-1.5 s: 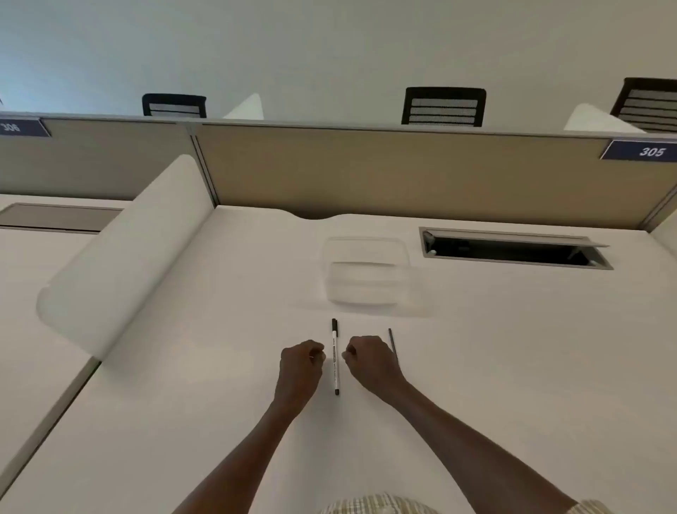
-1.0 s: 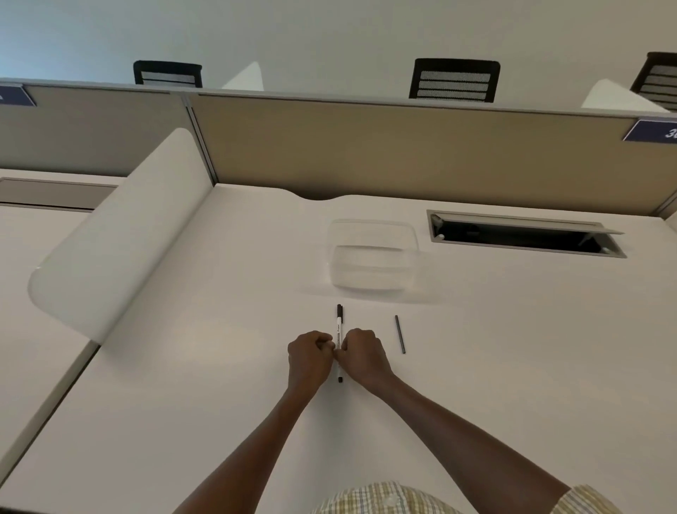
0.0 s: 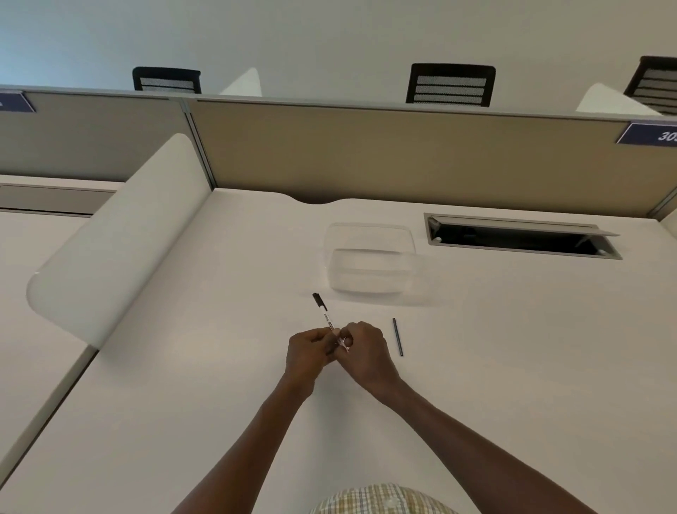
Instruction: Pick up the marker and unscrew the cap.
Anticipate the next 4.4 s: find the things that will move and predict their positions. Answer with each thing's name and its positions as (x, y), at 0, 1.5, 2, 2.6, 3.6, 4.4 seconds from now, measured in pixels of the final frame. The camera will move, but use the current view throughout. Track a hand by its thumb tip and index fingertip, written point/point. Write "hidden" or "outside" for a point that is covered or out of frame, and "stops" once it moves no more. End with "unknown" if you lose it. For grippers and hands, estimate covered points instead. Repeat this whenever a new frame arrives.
white marker with black cap: (329, 322) (308, 289) (311, 275) (303, 277) (293, 276) (297, 264)
left hand: (339, 333)/(344, 336) (333, 299)/(335, 295) (324, 283)/(334, 280) (327, 284)/(332, 283) (317, 279)/(323, 279) (313, 274)/(321, 270)
right hand: (336, 342)/(342, 346) (359, 313)/(351, 325) (346, 289)/(331, 307) (356, 297)/(348, 309) (347, 291)/(341, 304) (329, 287)/(324, 300)

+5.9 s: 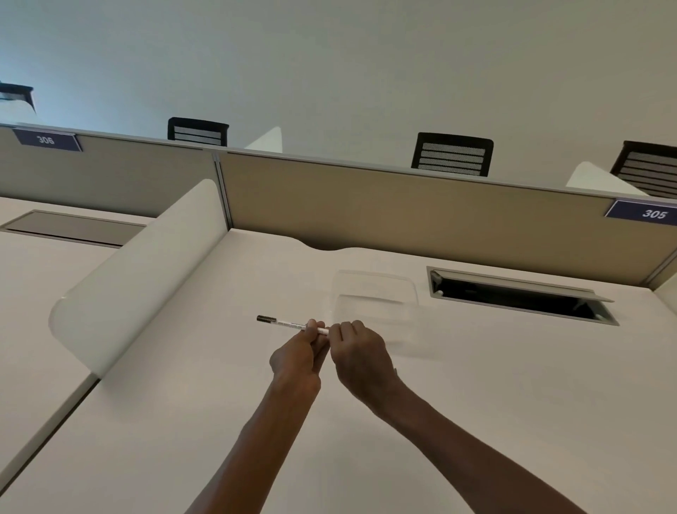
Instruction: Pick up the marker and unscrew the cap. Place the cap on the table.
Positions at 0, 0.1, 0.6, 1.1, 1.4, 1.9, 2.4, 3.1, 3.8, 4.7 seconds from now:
white marker with black cap: (297, 326) (296, 326) (302, 312) (301, 315) (297, 310) (298, 309) (295, 316) (300, 330) (293, 347) (289, 348)
left hand: (319, 325)/(322, 327) (317, 326)/(322, 328) (318, 320)/(327, 320) (321, 314)/(326, 318) (318, 317)/(325, 319) (319, 317)/(327, 320) (317, 318)/(320, 320) (321, 331)/(326, 312) (330, 341)/(339, 328) (319, 336)/(332, 328)
right hand: (351, 343)/(343, 353) (348, 342)/(342, 351) (331, 331)/(323, 350) (355, 340)/(345, 345) (331, 324)/(337, 347) (330, 327)/(318, 340) (323, 327)/(329, 339) (341, 329)/(334, 337) (355, 310)/(347, 341) (348, 316)/(349, 347)

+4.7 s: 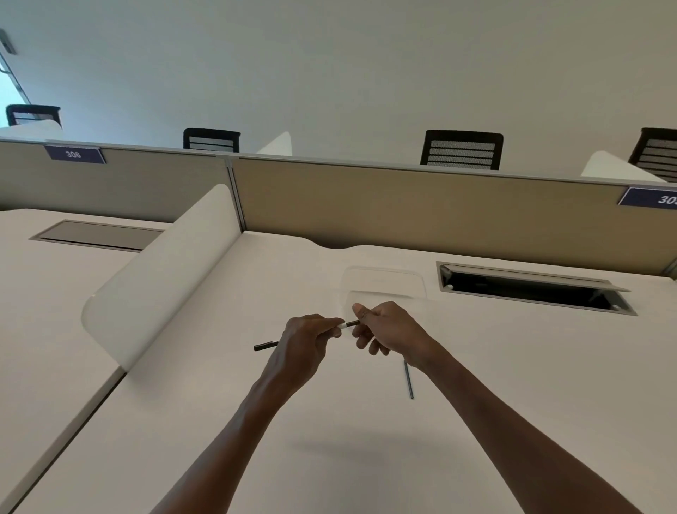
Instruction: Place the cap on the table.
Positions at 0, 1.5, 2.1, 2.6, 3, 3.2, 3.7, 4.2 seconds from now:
white marker with black cap: (299, 337) (307, 336) (321, 326) (320, 329) (319, 333) (318, 334) (317, 334) (325, 335)
short black marker end plug: (353, 323) (348, 315) (354, 306) (390, 343) (388, 376) (387, 377) (387, 378) hidden
right hand: (355, 306)/(357, 336) (360, 315)/(355, 313) (372, 308)/(365, 304) (395, 358)/(392, 356) (394, 391)/(387, 393) (393, 390)/(393, 394) (388, 387)/(391, 397) (379, 365)/(378, 373)

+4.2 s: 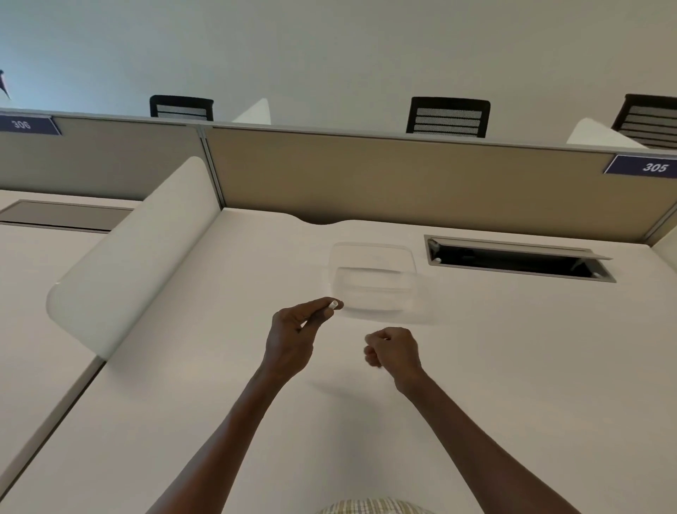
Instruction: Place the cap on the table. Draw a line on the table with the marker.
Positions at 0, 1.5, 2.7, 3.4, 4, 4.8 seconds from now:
white marker with black cap: (315, 316) (367, 317) (325, 330) (326, 328) (325, 329) (319, 332)
left hand: (328, 308)/(338, 302) (306, 344)/(290, 321) (298, 356)/(283, 331) stops
right hand: (371, 342)/(370, 350) (369, 317)/(370, 315) (326, 330)/(327, 303) (325, 323)/(326, 305) (328, 321)/(322, 305) (324, 327)/(316, 317)

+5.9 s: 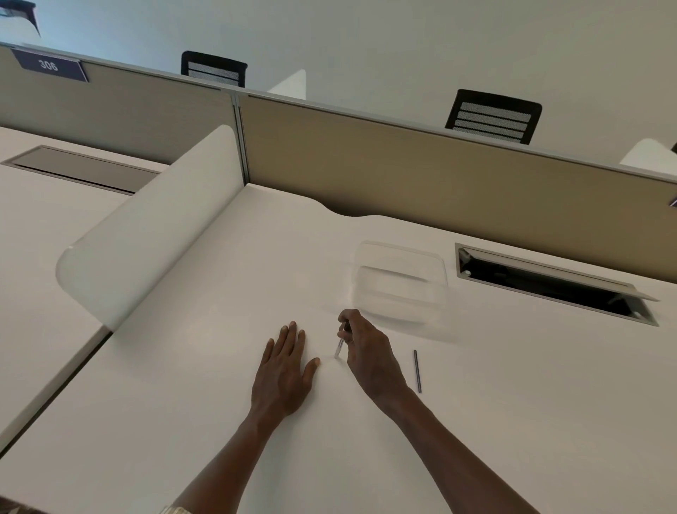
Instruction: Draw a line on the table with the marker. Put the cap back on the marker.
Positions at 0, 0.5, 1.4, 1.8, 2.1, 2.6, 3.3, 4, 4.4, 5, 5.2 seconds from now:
white marker with black cap: (342, 339) (345, 340) (342, 340) (344, 339) (343, 341) (345, 338) (344, 325) (350, 312) (342, 323) (318, 312) (310, 307)
thin dark blue ink refill: hidden hidden hidden hidden hidden hidden (335, 352) (333, 329) stops
left hand: (313, 358)/(298, 328) (313, 357)/(298, 329) (313, 357)/(298, 328) (313, 358)/(298, 328) (313, 357)/(298, 328) (313, 357)/(298, 328) (313, 358)/(298, 329) (313, 359)/(295, 330) (329, 348)/(316, 319) (320, 323)/(324, 317) (312, 319)/(317, 313)
right hand: (349, 333)/(341, 325) (350, 333)/(345, 325) (347, 337)/(340, 323) (347, 336)/(341, 324) (349, 334)/(340, 322) (355, 331)/(345, 316) (349, 318)/(343, 301) (357, 299)/(351, 285) (337, 313)/(340, 297) (342, 291)/(343, 287) (366, 309)/(363, 316)

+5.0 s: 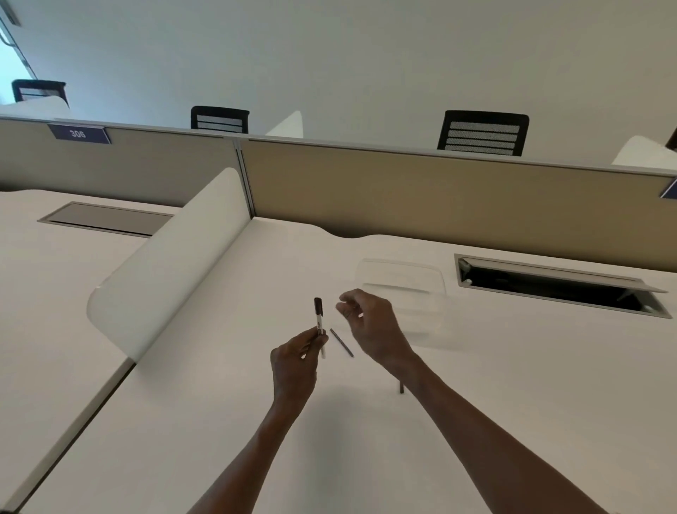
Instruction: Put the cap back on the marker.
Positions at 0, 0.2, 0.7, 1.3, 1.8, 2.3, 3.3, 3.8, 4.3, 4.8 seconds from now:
white marker with black cap: (320, 327) (312, 324) (306, 315) (315, 318) (326, 312) (329, 305) (335, 306) (339, 312) (331, 329) (337, 357)
thin dark blue ink refill: (342, 342) (342, 342) (342, 342) (345, 336) (370, 290) (393, 283) (397, 288) stops
left hand: (323, 338)/(326, 331) (315, 335)/(319, 328) (310, 325)/(311, 319) (319, 329)/(320, 322) (330, 324)/(331, 315) (334, 316)/(336, 307) (340, 316)/(340, 309) (351, 325)/(353, 320) (341, 338)/(343, 339) (352, 363)/(354, 331)
right hand: (339, 305)/(341, 302) (366, 322)/(365, 329) (354, 342)/(366, 348) (357, 338)/(360, 345) (383, 295)/(387, 301) (408, 283)/(411, 286) (398, 274)/(399, 282) (358, 343)/(354, 354) (367, 348)/(364, 351) (358, 348)/(355, 347)

